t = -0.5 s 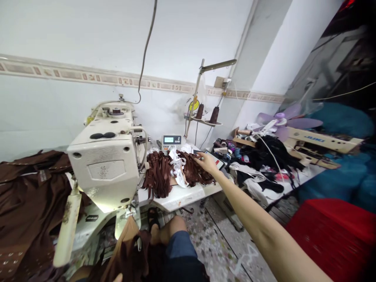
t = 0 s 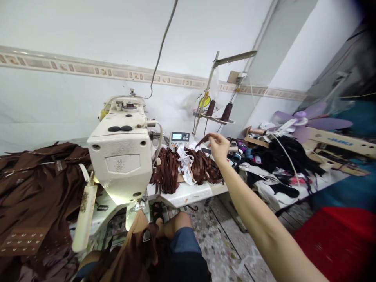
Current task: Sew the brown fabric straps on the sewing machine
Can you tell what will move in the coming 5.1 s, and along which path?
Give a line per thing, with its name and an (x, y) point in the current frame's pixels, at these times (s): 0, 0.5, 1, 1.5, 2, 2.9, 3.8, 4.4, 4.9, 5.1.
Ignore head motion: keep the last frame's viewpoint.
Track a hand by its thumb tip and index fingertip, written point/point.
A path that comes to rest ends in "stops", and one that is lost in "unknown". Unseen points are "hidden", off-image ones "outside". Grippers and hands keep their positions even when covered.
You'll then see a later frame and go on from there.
brown fabric garment panel: hidden (120, 275) (120, 275) (120, 275) (120, 275) outside outside outside outside outside
long brown strap: (204, 140) (166, 271) (162, 256) (166, 260) (164, 267) (144, 249) (139, 271) (146, 248) (136, 246) (139, 237)
right hand: (208, 137)/(206, 135) (160, 263)/(159, 268) (163, 218)/(168, 223) (171, 214)/(177, 223) (170, 245)/(178, 244) (144, 227)/(148, 236) (148, 240)/(146, 255) (148, 222)/(150, 238) (157, 225)/(156, 236) (146, 247)/(147, 264)

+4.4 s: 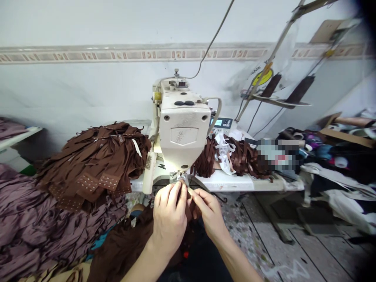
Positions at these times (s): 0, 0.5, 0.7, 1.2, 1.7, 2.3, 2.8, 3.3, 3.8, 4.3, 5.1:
brown fabric garment panel: (182, 235) (176, 229) (173, 229) (179, 234) (178, 236) (185, 230) (175, 223) (175, 228) (177, 226) (180, 238) (189, 230)
long brown strap: (188, 210) (179, 206) (182, 201) (186, 194) (185, 189) (189, 180) (191, 188) (187, 193) hidden hidden hidden
left hand: (182, 199)/(187, 186) (170, 200)/(175, 187) (171, 198)/(166, 192) (178, 208)/(176, 204) (178, 203)/(181, 200) (187, 203)/(188, 186) (166, 213)/(169, 200) (177, 240)/(174, 243) (169, 201)/(171, 209) (184, 210)/(185, 217) (189, 202)/(190, 184)
right hand: (190, 192)/(190, 205) (197, 196)/(195, 205) (189, 209)/(187, 222) (193, 199)/(191, 194) (187, 177)/(188, 179) (186, 168)/(184, 167) (199, 176)/(197, 177) (169, 248)/(181, 233) (183, 209)/(189, 220) (188, 202)/(186, 207) (192, 188)/(187, 191)

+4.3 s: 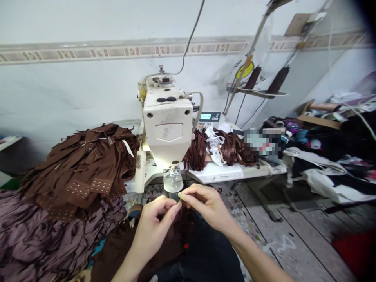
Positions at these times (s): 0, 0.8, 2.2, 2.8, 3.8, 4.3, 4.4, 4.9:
brown fabric garment panel: (176, 231) (185, 222) (176, 210) (170, 221) (174, 234) (176, 231) (176, 232) (183, 227)
short brown strap: hidden hidden (214, 165) (213, 220) (179, 183) (181, 184) (180, 181) (179, 184)
left hand: (178, 204)/(180, 210) (183, 196)/(183, 178) (186, 230)/(194, 220) (210, 231)/(213, 237) (180, 199)/(179, 189) (176, 196)/(183, 187) (178, 195)/(184, 185) (179, 193)/(182, 181)
right hand: (182, 196)/(180, 201) (185, 182)/(181, 185) (207, 156)/(208, 156) (213, 211)/(215, 211) (179, 210)/(181, 218) (179, 178)/(184, 182) (184, 183)/(183, 190) (185, 190)/(183, 196)

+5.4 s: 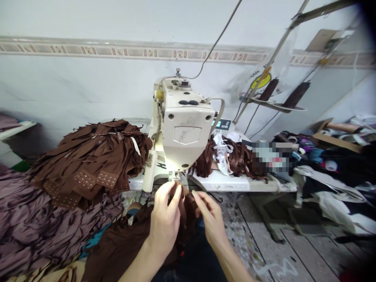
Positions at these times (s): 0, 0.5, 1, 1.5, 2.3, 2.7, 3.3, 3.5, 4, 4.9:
brown fabric garment panel: (183, 223) (171, 226) (175, 242) (174, 230) (183, 229) (169, 227) (170, 229) (180, 243) (186, 252) (179, 233)
short brown strap: (183, 192) (185, 196) (184, 217) (182, 187) (185, 180) (192, 183) hidden hidden hidden hidden
left hand: (173, 201)/(182, 186) (175, 194)/(172, 203) (182, 225)/(184, 210) (172, 201)/(175, 199) (180, 203)/(186, 187) (154, 221)/(157, 218) (151, 200)/(155, 194) (164, 212)/(167, 201) (188, 240)/(196, 236) (183, 208)/(187, 197)
right hand: (194, 196)/(193, 202) (180, 211)/(192, 214) (192, 201)/(193, 203) (185, 176)/(186, 178) (184, 166)/(183, 165) (192, 186)/(190, 196) (183, 230)/(199, 242) (189, 244)/(203, 254) (186, 217)/(189, 230) (184, 184)/(180, 188)

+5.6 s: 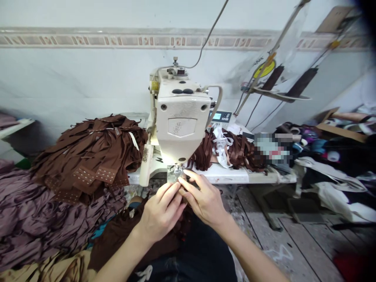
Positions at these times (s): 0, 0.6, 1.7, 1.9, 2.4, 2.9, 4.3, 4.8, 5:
brown fabric garment panel: (176, 227) (180, 214) (178, 194) (178, 193) (176, 216) hidden hidden hidden hidden
brown fabric garment panel: hidden hidden (147, 233) (147, 233) (160, 229) (185, 219) (184, 231) (188, 235) (180, 237)
left hand: (181, 202)/(184, 194) (184, 199)/(185, 182) (194, 272)/(188, 259) (162, 226)/(165, 219) (162, 215)/(166, 211) (171, 214)/(174, 213) (187, 223)/(190, 228) (183, 223)/(190, 224) (184, 225)/(185, 222)
right hand: (185, 190)/(179, 178) (190, 185)/(185, 185) (200, 189)/(191, 195) (186, 204)/(183, 195) (193, 219)/(191, 221) (185, 225)/(185, 225) (186, 209)/(188, 214) (186, 219)/(181, 216) (185, 222)/(182, 223)

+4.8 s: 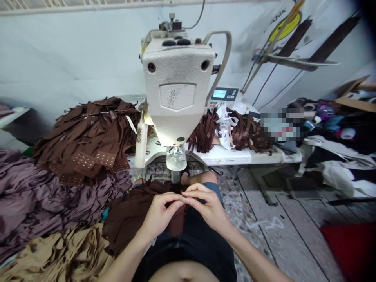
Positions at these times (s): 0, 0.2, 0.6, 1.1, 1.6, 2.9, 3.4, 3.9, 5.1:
brown fabric garment panel: (177, 218) (170, 220) (161, 223) hidden hidden (173, 193) (167, 186) (166, 196) hidden
left hand: (182, 201)/(188, 202) (183, 203)/(184, 201) (183, 203)/(186, 205) (183, 197)/(185, 200) (177, 183)/(183, 166) (180, 174)/(182, 159) unknown
right hand: (185, 198)/(181, 195) (184, 200)/(181, 202) (181, 200)/(181, 200) (179, 191)/(186, 196) (175, 158)/(181, 164) (188, 172)/(189, 182) (191, 164)/(190, 177) unknown

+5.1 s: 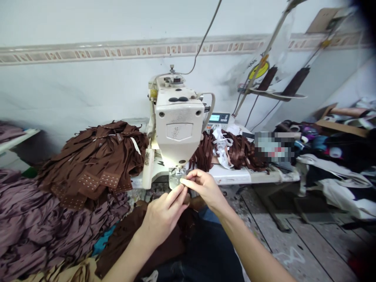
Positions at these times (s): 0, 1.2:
brown fabric garment panel: (179, 222) (179, 200)
left hand: (182, 202)/(189, 188) (176, 213)/(184, 205)
right hand: (182, 178)/(187, 180) (201, 160)/(198, 159)

